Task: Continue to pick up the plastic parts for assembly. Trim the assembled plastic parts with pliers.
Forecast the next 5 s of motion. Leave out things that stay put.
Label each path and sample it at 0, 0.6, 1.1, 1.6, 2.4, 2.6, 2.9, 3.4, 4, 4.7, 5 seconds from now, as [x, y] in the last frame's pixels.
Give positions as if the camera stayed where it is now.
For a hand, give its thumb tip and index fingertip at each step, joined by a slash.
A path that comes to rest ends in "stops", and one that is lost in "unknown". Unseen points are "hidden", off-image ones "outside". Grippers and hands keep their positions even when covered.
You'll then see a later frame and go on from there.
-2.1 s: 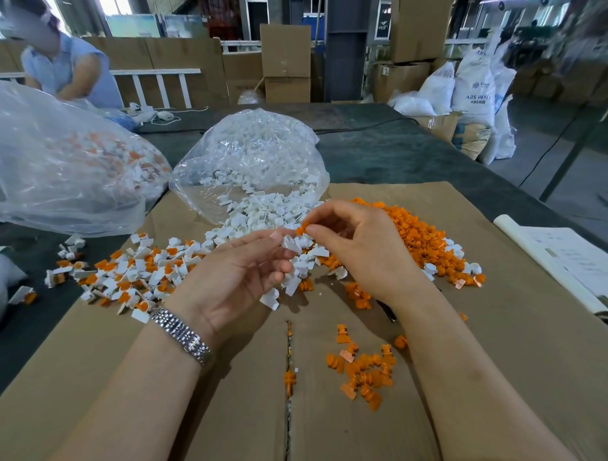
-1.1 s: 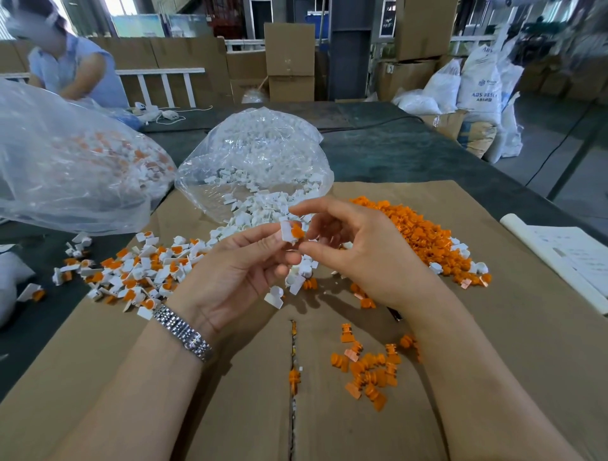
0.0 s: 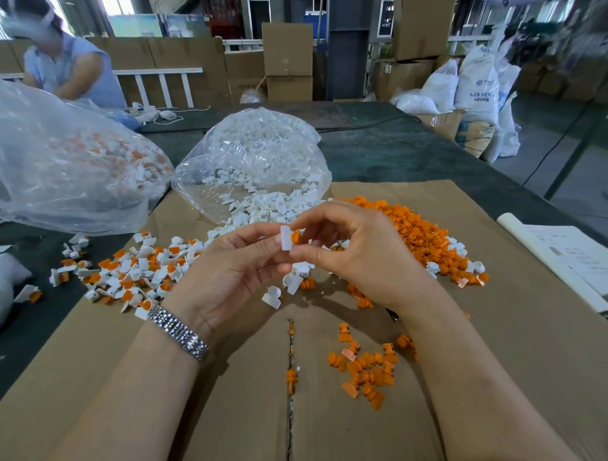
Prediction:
pliers with taped handle: [387, 306] [387, 306] [377, 283] [366, 261] [321, 254] [317, 255] [316, 258] [329, 235] [356, 247] [415, 261] [415, 261]
small white plastic part: [286, 238] [285, 236] [285, 240] [276, 238] [280, 235] [280, 236] [282, 239] [271, 239] hidden hidden hidden
small orange plastic part: [295, 237] [295, 240] [292, 241] [282, 238] [282, 229] [283, 229] [284, 231] [277, 233] hidden hidden hidden
left hand: [282, 239]/[294, 230] [287, 242]/[289, 241] [286, 247]/[284, 245] [280, 243]/[276, 240] [279, 231]/[278, 230] [280, 231]/[280, 231] [280, 235]/[281, 236] [266, 229]/[265, 236] [301, 274]/[283, 272] [282, 250]/[291, 245] [285, 256]/[296, 246]
right hand: [294, 252]/[295, 229] [296, 248]/[289, 230] [295, 246]/[295, 222] [356, 271]/[383, 270] [305, 257]/[329, 281] [300, 259]/[319, 282] [297, 258]/[320, 281] [315, 231]/[343, 263] [338, 254]/[365, 236] [308, 247]/[303, 249] [295, 247]/[304, 245]

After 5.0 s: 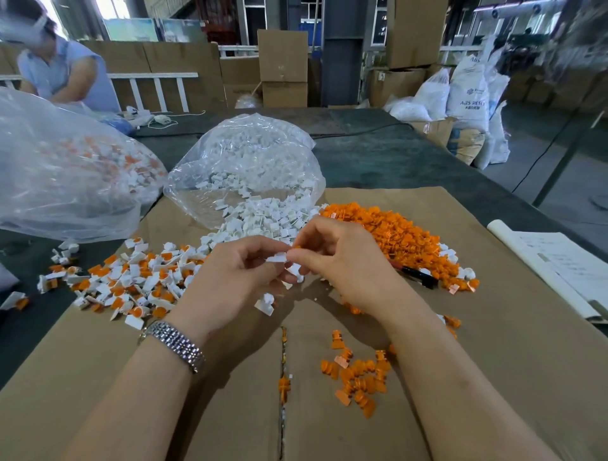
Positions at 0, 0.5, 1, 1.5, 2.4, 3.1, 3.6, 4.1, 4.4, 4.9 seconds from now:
pliers with taped handle: [403, 269] [403, 269] [403, 269] [403, 269] [403, 269] [403, 269] [355, 260] [314, 257] [312, 259] [310, 265]
small white plastic part: [277, 258] [285, 249] [285, 249] [288, 251] [281, 242] [275, 251] [264, 239] [263, 233] [265, 234] [265, 240]
small orange plastic part: hidden [293, 247] [292, 248] [294, 250] [291, 241] [284, 252] [271, 236] [267, 227] [267, 227] [269, 233]
left hand: [278, 263]/[289, 253] [285, 258]/[293, 247] [286, 253]/[288, 245] [292, 257]/[293, 249] [278, 250]/[288, 238] [280, 259]/[274, 257] [269, 241]/[265, 239] [265, 231]/[263, 227] [267, 231]/[262, 229] [268, 236]/[262, 235]
right hand: [288, 254]/[297, 252] [299, 240]/[298, 238] [296, 242]/[296, 238] [293, 246]/[296, 246] [294, 252]/[293, 237] [308, 250]/[299, 233] [350, 265]/[373, 272] [302, 267]/[316, 289] [295, 267]/[315, 288] [288, 264]/[311, 286]

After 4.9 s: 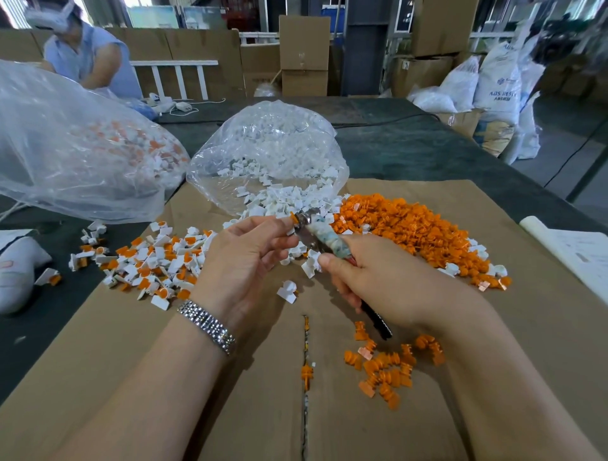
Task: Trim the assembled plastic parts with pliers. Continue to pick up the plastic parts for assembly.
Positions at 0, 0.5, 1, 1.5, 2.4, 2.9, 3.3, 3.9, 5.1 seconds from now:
pliers with taped handle: [342, 252] [348, 245] [384, 243] [404, 286] stops
small orange plastic part: hidden hidden hidden hidden hidden [350, 226] [343, 222] [326, 225] [322, 230]
left hand: [294, 223]/[287, 221] [286, 211]/[285, 214] [242, 231]/[239, 223] [314, 293]/[297, 276] [321, 258]/[316, 247] [317, 248]/[314, 237] [319, 236]/[332, 233] [312, 237]/[328, 235] [308, 231]/[316, 232]
right hand: [314, 252]/[337, 275] [320, 249]/[335, 275] [364, 250]/[395, 238] [346, 288]/[370, 274] [361, 247]/[363, 250] [354, 227]/[356, 223] [347, 228]/[340, 216] [332, 225]/[338, 212] [322, 236]/[317, 220]

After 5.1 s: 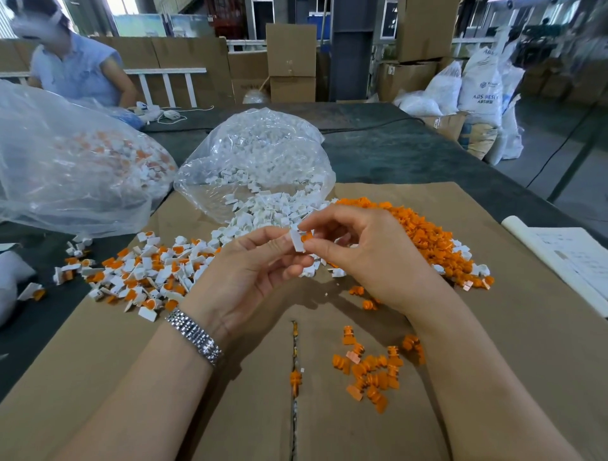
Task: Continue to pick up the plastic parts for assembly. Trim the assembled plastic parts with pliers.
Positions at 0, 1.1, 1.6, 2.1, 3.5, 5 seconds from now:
pliers with taped handle: [389, 289] [389, 289] [389, 289] [367, 256] [326, 258] [401, 298]
small white plastic part: [297, 240] [291, 246] [291, 247] [284, 244] [279, 235] hidden
small orange plastic part: [307, 237] [300, 244] [298, 245] [289, 239] [280, 229] hidden
left hand: [294, 238]/[301, 238] [294, 251]/[291, 252] [293, 252]/[290, 254] [288, 242]/[283, 243] [279, 233]/[280, 238] [338, 281]/[335, 272]
right hand: [307, 243]/[302, 227] [301, 254]/[296, 240] [297, 259]/[299, 242] [358, 265]/[388, 249] [297, 256]/[330, 277] [344, 293]/[349, 285]

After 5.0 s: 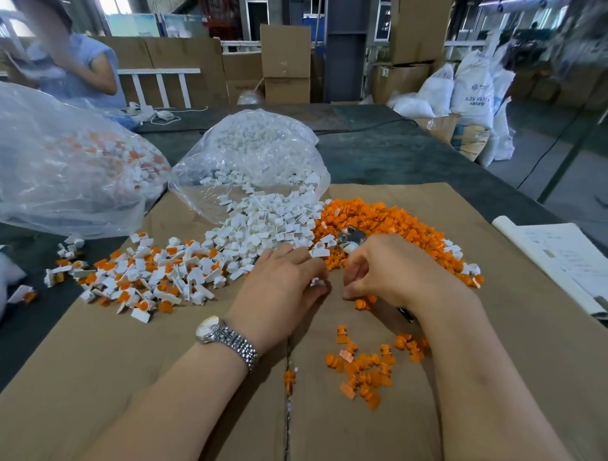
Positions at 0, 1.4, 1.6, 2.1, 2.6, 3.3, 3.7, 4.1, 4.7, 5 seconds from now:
pliers with taped handle: [354, 243] [354, 243] [354, 243] [354, 243] [354, 243] [359, 252] [361, 256] [364, 260] [344, 245] [332, 253]
small white plastic part: [316, 281] [300, 246] [306, 249] [295, 238] [297, 240] [294, 243] [299, 255] [281, 239] [274, 229] [279, 229]
small orange plastic part: hidden [308, 238] [309, 241] [307, 235] [308, 238] [300, 246] [305, 255] [289, 239] [279, 223] [282, 223]
left hand: [331, 281]/[329, 272] [298, 252]/[306, 234] [306, 252]/[308, 235] [295, 245]/[305, 226] [296, 242]/[307, 232] [297, 252]/[290, 247] [301, 261]/[293, 255] [286, 242]/[279, 238] [273, 226]/[275, 224] [276, 227]/[276, 224]
right hand: [337, 293]/[343, 285] [309, 237]/[313, 242] [309, 242]/[316, 247] [313, 247]/[306, 219] [311, 246]/[307, 231] [310, 243]/[303, 237] [309, 252]/[309, 250] [351, 269]/[380, 251] [327, 254]/[332, 270] [305, 259]/[318, 282]

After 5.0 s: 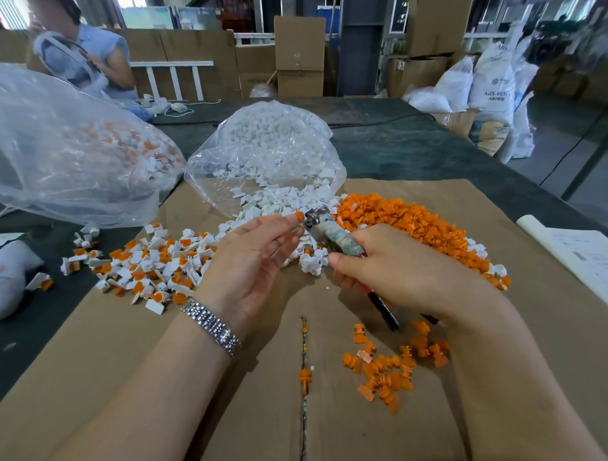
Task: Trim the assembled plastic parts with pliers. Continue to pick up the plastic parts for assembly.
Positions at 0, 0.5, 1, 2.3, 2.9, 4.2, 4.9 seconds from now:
pliers with taped handle: [352, 249] [351, 249] [337, 250] [378, 246] [373, 232] stops
small white plastic part: hidden hidden hidden hidden [301, 268] [316, 234] [314, 238]
left hand: [295, 220]/[294, 217] [295, 218]/[295, 217] [297, 226]/[294, 228] [316, 268]/[318, 265] [306, 266]/[310, 255] [310, 240]/[312, 231] [314, 245]/[314, 226]
right hand: [324, 254]/[337, 278] [323, 253]/[334, 276] [309, 247]/[343, 271] [361, 250]/[391, 235] [355, 271]/[359, 266] [332, 222]/[329, 219] [323, 230]/[327, 236]

